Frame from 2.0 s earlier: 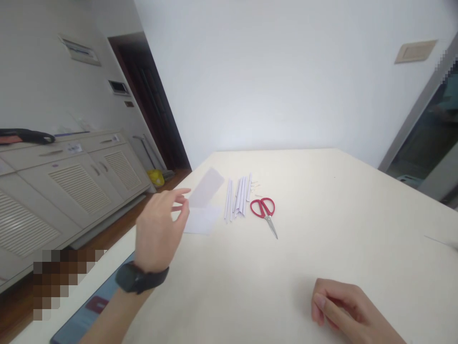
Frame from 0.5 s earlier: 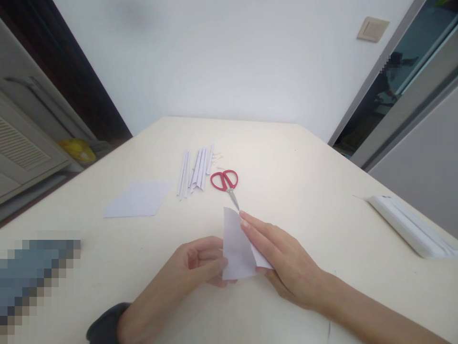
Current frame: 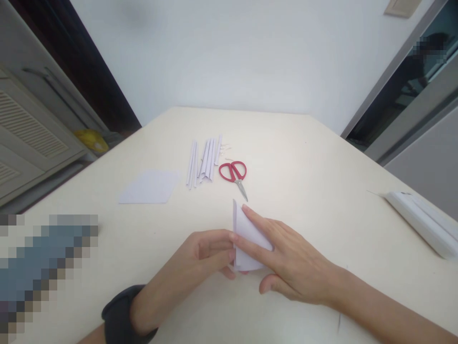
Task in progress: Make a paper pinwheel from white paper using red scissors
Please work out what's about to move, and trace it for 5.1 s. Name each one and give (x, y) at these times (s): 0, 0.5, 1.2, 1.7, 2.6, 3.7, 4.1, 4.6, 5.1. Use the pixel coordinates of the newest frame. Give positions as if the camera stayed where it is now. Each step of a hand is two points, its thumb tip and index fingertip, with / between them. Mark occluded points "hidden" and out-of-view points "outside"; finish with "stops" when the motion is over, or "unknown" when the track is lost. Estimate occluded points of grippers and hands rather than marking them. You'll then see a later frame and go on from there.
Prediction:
white paper square: (247, 240) (245, 240) (256, 246) (261, 245) (265, 234) (262, 235) (258, 236) (262, 245) (254, 234)
left hand: (241, 252)/(248, 258) (244, 254)/(253, 243) (239, 260)/(256, 253) (244, 261)/(254, 251) (244, 258)/(242, 263) (242, 256)/(237, 265) (238, 251)/(233, 262) (240, 253)/(234, 266) (233, 248)/(225, 261)
right hand: (253, 303)/(232, 237) (251, 304)/(231, 237) (254, 264)/(246, 248) (255, 262)/(260, 263) (258, 252)/(259, 249) (254, 256)/(256, 252) (262, 245)/(268, 248) (262, 240)/(286, 250) (269, 234)/(290, 256)

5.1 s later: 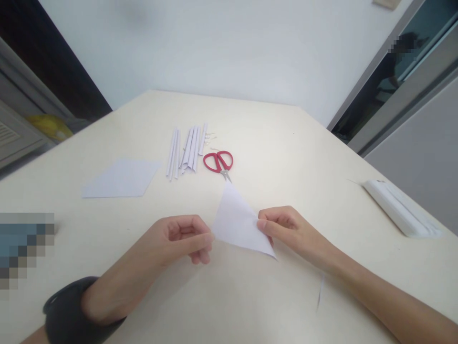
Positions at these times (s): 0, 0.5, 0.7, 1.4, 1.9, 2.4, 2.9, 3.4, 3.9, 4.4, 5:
white paper square: (238, 225) (235, 218) (229, 212) (222, 201) (241, 256) (245, 272) (251, 265) (254, 257) (252, 257) (247, 244) (244, 235)
left hand: (217, 240)/(207, 254) (214, 235)/(204, 250) (208, 235)/(201, 245) (198, 225)/(194, 231) (189, 253)/(201, 247) (191, 286)/(214, 271) (190, 287)/(213, 271) (220, 243)/(228, 261) (222, 252)/(224, 286) (218, 243)/(216, 274) (216, 238)/(216, 271)
right hand: (254, 224)/(274, 244) (255, 216)/(272, 240) (254, 219)/(270, 245) (261, 208)/(256, 221) (259, 208)/(256, 246) (246, 237)/(240, 255) (245, 231)/(241, 246) (253, 224)/(255, 236) (253, 228)/(250, 239) (248, 227)/(246, 258) (242, 241)/(231, 271)

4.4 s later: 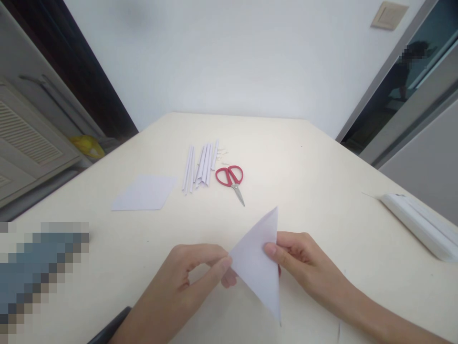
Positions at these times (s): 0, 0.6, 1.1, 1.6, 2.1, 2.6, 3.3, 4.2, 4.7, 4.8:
white paper square: (260, 260) (256, 250) (253, 248) (248, 233) (236, 222) (243, 229) (260, 258) (264, 284) (261, 277) (261, 280)
left hand: (231, 257)/(230, 290) (229, 253)/(229, 287) (225, 248)/(225, 283) (218, 242)/(219, 275) (210, 231)/(214, 259) (213, 234)/(214, 269) (232, 265)/(227, 292) (238, 271)/(226, 307) (235, 263)/(220, 294) (236, 263)/(219, 294)
right hand: (260, 242)/(259, 275) (255, 257)/(244, 287) (255, 253)/(249, 290) (254, 252)/(254, 283) (251, 257)/(264, 290) (262, 252)/(264, 290) (251, 269)/(246, 296) (254, 264)/(260, 310) (256, 254)/(263, 293) (256, 254)/(261, 281)

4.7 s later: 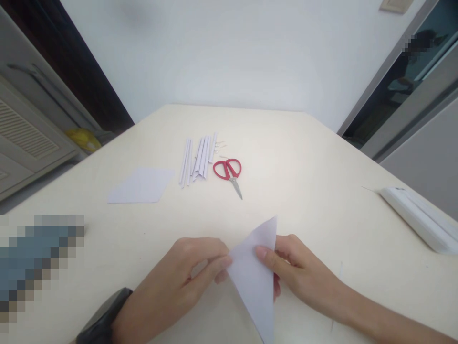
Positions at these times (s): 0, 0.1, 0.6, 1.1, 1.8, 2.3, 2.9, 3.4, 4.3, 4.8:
white paper square: (257, 270) (256, 273) (253, 273) (251, 257) (239, 227) (231, 245) (233, 265) (235, 288) (251, 288) (248, 289)
left hand: (231, 256)/(216, 286) (232, 257)/(214, 286) (230, 255)/(216, 281) (226, 249)/(216, 275) (215, 234)/(212, 260) (229, 251)/(233, 250) (236, 269)/(233, 280) (240, 274)/(235, 280) (236, 273)/(234, 287) (227, 272)/(229, 286)
right hand: (252, 248)/(258, 285) (252, 247)/(256, 274) (265, 223)/(275, 266) (249, 243)/(254, 284) (247, 249)/(248, 279) (244, 266)/(245, 297) (248, 284)/(256, 310) (249, 291)/(272, 313) (262, 257)/(253, 265) (260, 259)/(253, 269)

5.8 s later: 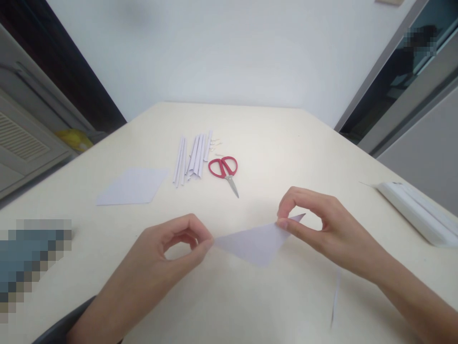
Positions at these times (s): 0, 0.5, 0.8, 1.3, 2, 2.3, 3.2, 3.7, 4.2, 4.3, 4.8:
white paper square: (258, 242) (246, 237) (241, 224) (208, 221) (216, 230) (211, 229) (193, 210) (209, 232) (229, 263) (229, 267) (225, 267)
red scissors: (225, 173) (225, 173) (225, 173) (225, 173) (237, 196) (249, 204) (284, 200) (261, 222) (275, 213) (275, 214) (268, 225)
left hand: (214, 241)/(207, 253) (204, 223)/(196, 231) (217, 227)/(221, 210) (209, 222)/(211, 200) (216, 233)/(219, 202) (214, 225)/(220, 202) (194, 209)/(197, 186) (216, 238)/(219, 224) unknown
right hand: (280, 221)/(283, 231) (275, 217)/(282, 230) (266, 210)/(273, 226) (246, 220)/(235, 198) (252, 221)/(237, 205) (270, 214)/(249, 208) (275, 215)/(276, 215) (248, 231)/(251, 234) (254, 240)/(263, 225) (253, 243)/(262, 227) (259, 229)/(250, 237)

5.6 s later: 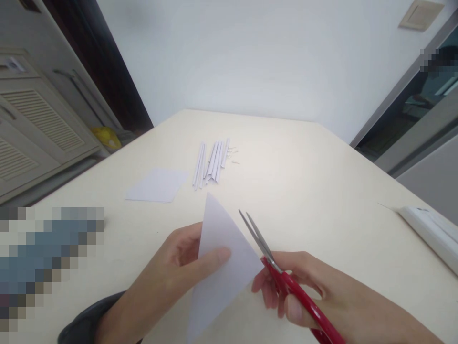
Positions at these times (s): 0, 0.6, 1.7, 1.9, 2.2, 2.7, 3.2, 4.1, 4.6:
left hand: (234, 252)/(242, 244) (229, 263)/(238, 256) (226, 258)/(231, 257) (230, 252)/(229, 259) (230, 247)/(229, 259) (229, 252)/(232, 258) (230, 245)/(230, 259) (228, 246)/(231, 254) (229, 246)/(230, 260)
right hand: (273, 316)/(259, 294) (284, 301)/(262, 311) (272, 306)/(299, 321) (272, 309)/(303, 326) (275, 300)/(304, 325) (282, 299)/(277, 318) (269, 289)/(276, 317) (287, 334)/(268, 321) outside/(260, 304)

